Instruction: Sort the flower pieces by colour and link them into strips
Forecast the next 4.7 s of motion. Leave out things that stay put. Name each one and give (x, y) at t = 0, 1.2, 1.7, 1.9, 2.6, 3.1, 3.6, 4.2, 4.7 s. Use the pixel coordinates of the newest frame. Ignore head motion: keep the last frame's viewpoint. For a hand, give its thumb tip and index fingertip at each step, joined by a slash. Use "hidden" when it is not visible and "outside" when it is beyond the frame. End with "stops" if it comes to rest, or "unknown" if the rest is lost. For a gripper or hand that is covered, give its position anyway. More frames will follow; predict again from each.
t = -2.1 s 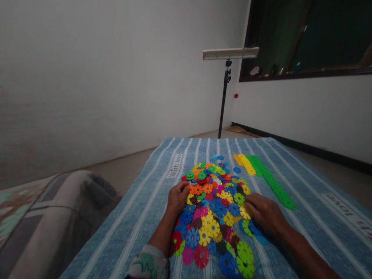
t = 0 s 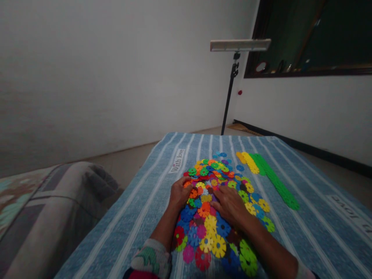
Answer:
green flower piece: hidden hidden (205, 173) (205, 173) (198, 185) (203, 179) (264, 166) (293, 191) (292, 194)
right hand: (212, 202)/(214, 197) (203, 213)/(204, 214) (211, 209)/(215, 214) (209, 201)/(211, 207) (201, 189)/(200, 188) (209, 180)/(210, 181) (269, 168)/(268, 169) (300, 194)/(301, 195) (301, 199)/(299, 199)

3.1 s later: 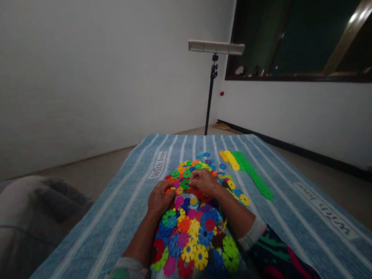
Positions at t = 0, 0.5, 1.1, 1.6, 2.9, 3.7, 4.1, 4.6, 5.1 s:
green flower piece: (186, 184) (244, 164) (269, 185) (269, 188) hidden hidden hidden hidden hidden
green flower piece: hidden hidden hidden hidden (206, 172) (211, 175) (248, 179) (271, 193) hidden
right hand: (192, 184)/(193, 185) (248, 165)/(247, 167) (274, 188)/(275, 188) (275, 191)/(274, 192) (205, 179)/(207, 180) (212, 173)/(214, 179) (249, 176)/(250, 181) (270, 191)/(274, 198) (251, 188)/(251, 192)

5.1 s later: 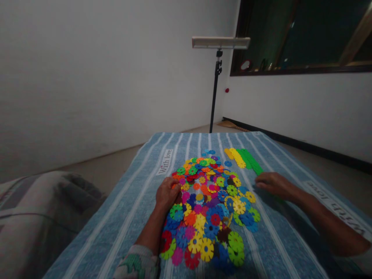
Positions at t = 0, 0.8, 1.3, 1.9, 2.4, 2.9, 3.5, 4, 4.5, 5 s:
green flower piece: (193, 170) (193, 170) (193, 170) (189, 178) (214, 177) (268, 183) (279, 193) (278, 196) (279, 197) (281, 199)
right hand: (257, 185)/(257, 189) (212, 171)/(210, 172) (212, 176)/(214, 178) (195, 180)/(192, 182) (216, 178)/(215, 181) (274, 185)/(270, 187) (283, 200)/(275, 189) (281, 203)/(274, 190) (251, 195)/(247, 189) (223, 186)/(224, 182)

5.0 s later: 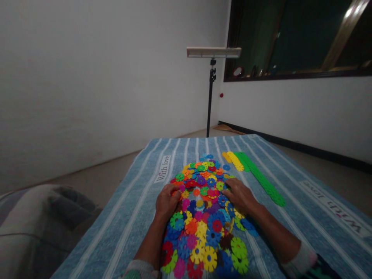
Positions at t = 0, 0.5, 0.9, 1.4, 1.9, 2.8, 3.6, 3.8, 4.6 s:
right hand: (223, 190)/(224, 187) (231, 188)/(228, 184) (228, 193)/(226, 192) (221, 200)/(217, 201) (219, 209)/(212, 208) (203, 204)/(203, 207) (210, 195)/(212, 203) (210, 194)/(210, 201) (199, 187)/(201, 187)

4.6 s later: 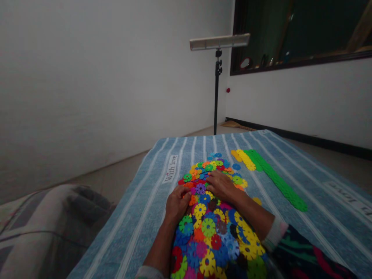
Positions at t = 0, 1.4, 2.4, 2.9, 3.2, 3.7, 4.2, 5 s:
right hand: (208, 187)/(210, 187) (263, 165)/(260, 167) (229, 191)/(228, 195) (212, 183)/(210, 184) (213, 187)/(214, 192) (210, 198)/(211, 200) (221, 191)/(223, 193) (220, 173)/(221, 176)

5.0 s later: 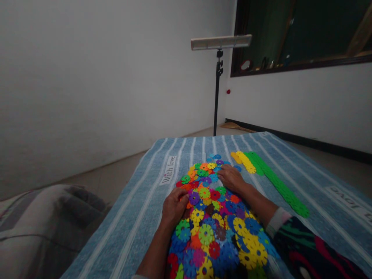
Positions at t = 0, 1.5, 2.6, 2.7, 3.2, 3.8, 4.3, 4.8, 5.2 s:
green flower piece: (220, 174) hidden (259, 171) (257, 171) hidden hidden hidden hidden hidden
yellow flower piece: hidden (228, 180) (228, 180) (228, 180) (228, 180) (224, 179) (250, 166) (251, 168) hidden

